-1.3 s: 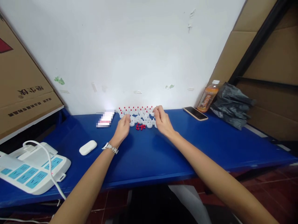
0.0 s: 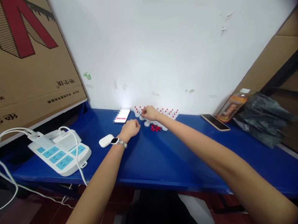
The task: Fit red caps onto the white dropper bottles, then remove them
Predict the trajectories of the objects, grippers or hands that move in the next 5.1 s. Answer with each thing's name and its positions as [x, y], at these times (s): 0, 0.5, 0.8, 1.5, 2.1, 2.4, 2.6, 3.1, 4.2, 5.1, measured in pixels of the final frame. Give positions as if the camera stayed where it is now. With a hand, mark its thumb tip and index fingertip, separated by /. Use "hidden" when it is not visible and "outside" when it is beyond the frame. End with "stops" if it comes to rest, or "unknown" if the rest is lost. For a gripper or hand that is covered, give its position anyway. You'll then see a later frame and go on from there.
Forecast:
white dropper nozzle: [142, 118] [137, 115] [137, 113] [161, 122] [161, 118] [160, 117] [160, 117] [177, 112] [160, 121] hidden
small red cap: [141, 114] [137, 111] [137, 109] [158, 122] hidden hidden hidden hidden hidden hidden
left hand: [140, 126]/[138, 128] [138, 125]/[137, 127] [138, 123]/[136, 127] [159, 121]/[156, 125] [155, 119]/[153, 124] [156, 115]/[154, 122] [156, 113]/[154, 122] [148, 112]/[145, 122] [152, 119]/[151, 119] [138, 110]/[138, 108]
right hand: [144, 116]/[142, 117] [137, 113]/[139, 112] [137, 111]/[138, 112] [157, 124]/[158, 124] [158, 118]/[156, 119] [157, 119]/[155, 116] [157, 119]/[155, 116] [171, 113]/[170, 113] [157, 125]/[158, 117] [158, 121]/[157, 123]

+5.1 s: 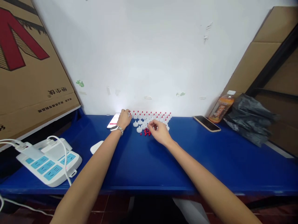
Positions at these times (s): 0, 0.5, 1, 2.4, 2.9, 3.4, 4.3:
white dropper nozzle: [130, 115] [134, 116] [152, 124] [149, 124] [135, 127] hidden hidden
white dropper nozzle: hidden hidden hidden hidden hidden [133, 119] [148, 124]
left hand: [131, 116]/[131, 113] [136, 114]/[136, 115] [153, 129]/[153, 131] [153, 126]/[153, 125] [135, 124]/[135, 126] [135, 118]/[135, 117] [153, 123]/[151, 125]
right hand: [149, 126]/[148, 128] [149, 123]/[149, 124] [154, 121]/[154, 127] unknown

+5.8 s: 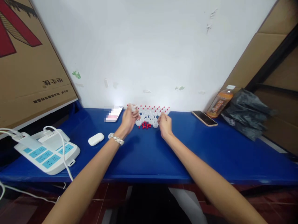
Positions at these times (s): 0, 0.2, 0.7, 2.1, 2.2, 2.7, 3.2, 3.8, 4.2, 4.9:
white dropper nozzle: [134, 109] [141, 115] [131, 113] hidden hidden hidden hidden hidden hidden hidden
white dropper nozzle: hidden hidden hidden [137, 111] [138, 109] [145, 117] [146, 120] [140, 118] [134, 115] [138, 116]
left hand: [133, 106]/[139, 111] [141, 113]/[143, 113] [134, 115]/[133, 111] [131, 115]/[131, 115] [132, 115]/[132, 113] [147, 121]/[148, 114] [149, 120]/[149, 119] [143, 121]/[144, 116] [138, 116]/[135, 113] [140, 115]/[139, 116]

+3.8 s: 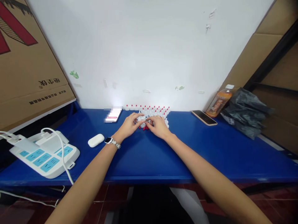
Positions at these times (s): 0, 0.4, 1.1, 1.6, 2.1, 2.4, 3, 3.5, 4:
white dropper nozzle: [141, 118] [135, 115] [139, 116] hidden hidden hidden hidden hidden hidden
white dropper nozzle: [136, 110] [136, 110] [136, 110] [136, 110] [136, 110] [136, 110] [135, 108] [137, 105] [144, 119]
small red cap: [136, 106] [136, 106] [136, 106] [136, 106] [136, 106] [136, 106] [136, 105] [140, 103] [147, 118]
left hand: [145, 121]/[145, 116] [139, 117]/[136, 113] [141, 115]/[140, 116] [140, 114]/[140, 116] [138, 113]/[139, 114] [140, 115]/[140, 117] [137, 107]/[136, 106] [140, 104]/[140, 104] [147, 123]/[148, 119]
right hand: [146, 123]/[146, 123] [148, 122]/[149, 125] [147, 123]/[148, 129] [146, 124]/[146, 129] [145, 126]/[145, 130] [145, 126]/[145, 131] [146, 119]/[147, 125] [148, 117]/[149, 124] [147, 120]/[150, 126]

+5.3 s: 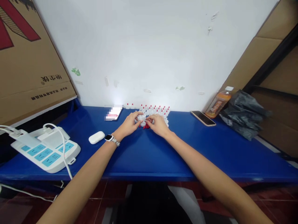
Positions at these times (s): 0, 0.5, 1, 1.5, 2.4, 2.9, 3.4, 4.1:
white dropper nozzle: [141, 117] [138, 117] [136, 123] [136, 122] [137, 122] hidden hidden hidden
small red cap: [147, 119] [148, 119] [153, 137] [146, 135] [149, 127] hidden hidden hidden
left hand: [143, 121]/[144, 115] [140, 120]/[138, 114] [138, 126]/[136, 123] [136, 124]/[133, 121] [140, 122]/[136, 126] [137, 125]/[136, 126] [135, 123]/[134, 125] [138, 127]/[136, 128]
right hand: [146, 121]/[145, 121] [149, 120]/[149, 122] [150, 124]/[150, 127] [147, 137]/[147, 135] [150, 130]/[149, 131] [147, 122]/[147, 121] [140, 118]/[140, 118] [149, 119]/[148, 121]

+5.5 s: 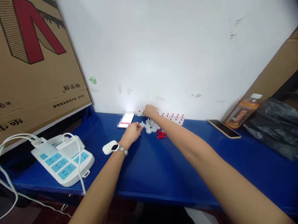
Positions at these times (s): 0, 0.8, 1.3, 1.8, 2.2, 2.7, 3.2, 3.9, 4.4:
white dropper nozzle: [144, 114] [155, 123] [164, 126] [154, 123] [150, 126] [150, 130] [158, 132] [153, 139] [151, 133]
small red cap: [144, 111] [159, 122] [169, 128] [163, 132] hidden hidden hidden hidden hidden
left hand: [143, 128]/[142, 131] [159, 128]/[156, 121] [167, 127]/[166, 126] [154, 121]/[155, 123] [154, 130]/[152, 125] [156, 132]/[156, 131] [158, 138]/[166, 129] [158, 137]/[156, 137] [149, 131]/[148, 128]
right hand: [145, 113]/[147, 110] [158, 121]/[160, 124] [164, 125]/[167, 129] [161, 131]/[165, 134] [164, 131]/[164, 133] [164, 132]/[165, 137] [157, 134]/[160, 135] [165, 128]/[167, 134] [165, 127]/[165, 134]

